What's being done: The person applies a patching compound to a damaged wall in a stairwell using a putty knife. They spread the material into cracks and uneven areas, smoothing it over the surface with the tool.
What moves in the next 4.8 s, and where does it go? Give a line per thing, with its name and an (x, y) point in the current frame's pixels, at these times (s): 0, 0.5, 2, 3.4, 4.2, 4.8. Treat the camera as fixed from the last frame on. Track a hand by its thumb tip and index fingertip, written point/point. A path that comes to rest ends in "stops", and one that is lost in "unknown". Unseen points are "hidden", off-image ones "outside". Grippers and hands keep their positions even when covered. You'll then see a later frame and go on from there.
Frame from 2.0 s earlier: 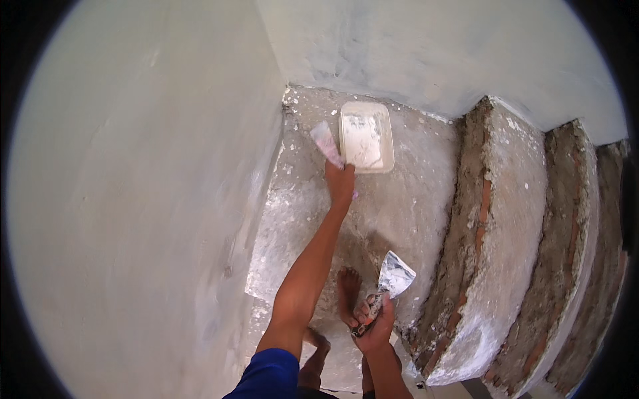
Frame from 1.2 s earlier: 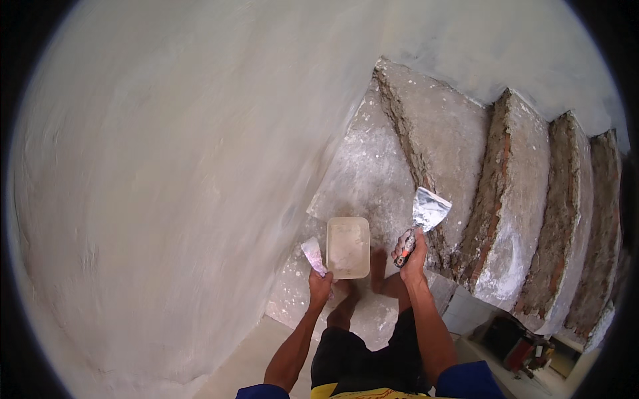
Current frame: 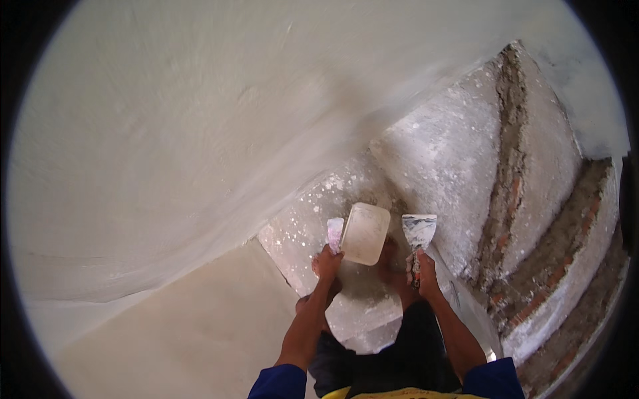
white plastic putty tub: (365, 233) (362, 212) (361, 193) (357, 211) stops
narrow pink putty knife: (334, 239) (338, 221) (346, 208) (342, 208) (350, 220) (353, 223)
wide scraper with black-orange handle: (417, 242) (381, 209) (365, 200) (379, 197) (382, 203) (382, 188)
left hand: (341, 253)/(334, 249) (346, 229)/(342, 219) (354, 212)/(349, 208) (339, 210)/(347, 209) (347, 223)/(354, 222) (347, 228)/(354, 228)
right hand: (422, 248)/(411, 259) (383, 217)/(386, 221) (372, 201)/(372, 194) (384, 208)/(384, 203) (395, 206)/(383, 202) (400, 192)/(388, 188)

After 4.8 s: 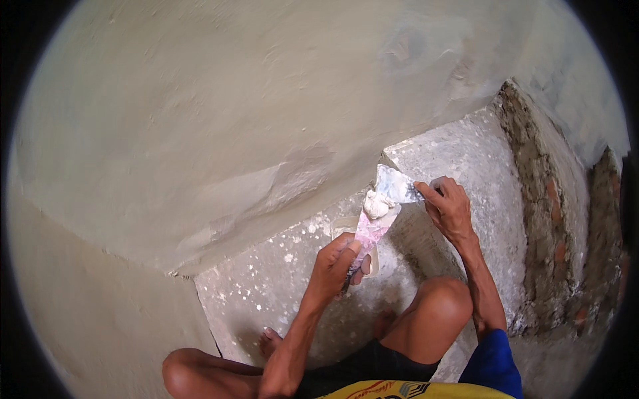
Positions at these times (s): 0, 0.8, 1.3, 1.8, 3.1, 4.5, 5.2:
narrow pink putty knife: (366, 236) (368, 235) (366, 236) (372, 217) (327, 184) (309, 192) (329, 212)
wide scraper with black-orange handle: (409, 190) (412, 210) (402, 205) (411, 224) (434, 103) hidden hidden
left hand: (355, 243)/(365, 250) (360, 238)/(366, 249) (359, 238)/(368, 245) (359, 232)/(367, 208) (322, 207)/(325, 187) (293, 207)/(311, 196) (317, 231)/(322, 225)
right hand: (433, 199)/(421, 183) (424, 221)/(419, 207) (417, 222)/(411, 204) (426, 232)/(420, 243) (472, 114)/(439, 123) unknown

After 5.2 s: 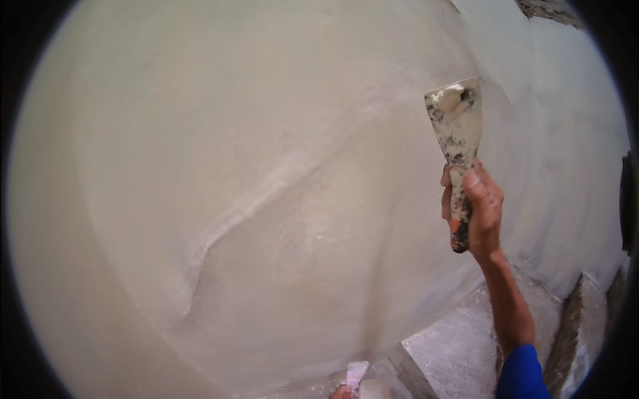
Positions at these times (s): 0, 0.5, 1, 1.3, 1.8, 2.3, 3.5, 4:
narrow pink putty knife: (354, 378) outside outside (224, 395) (211, 398) (213, 392) stops
wide scraper with black-orange handle: (459, 155) (403, 224) (428, 133) (406, 140) (335, 195) (417, 132) (381, 165) (352, 214)
left hand: (344, 390)/(347, 387) outside outside outside outside outside (203, 395)/outside outside
right hand: (469, 174)/(445, 165) (405, 256)/(405, 213) (430, 136)/(429, 133) (404, 142)/(409, 136) (316, 216)/(339, 186) (413, 134)/(419, 128) (406, 158)/(412, 156) (349, 250)/(352, 198)

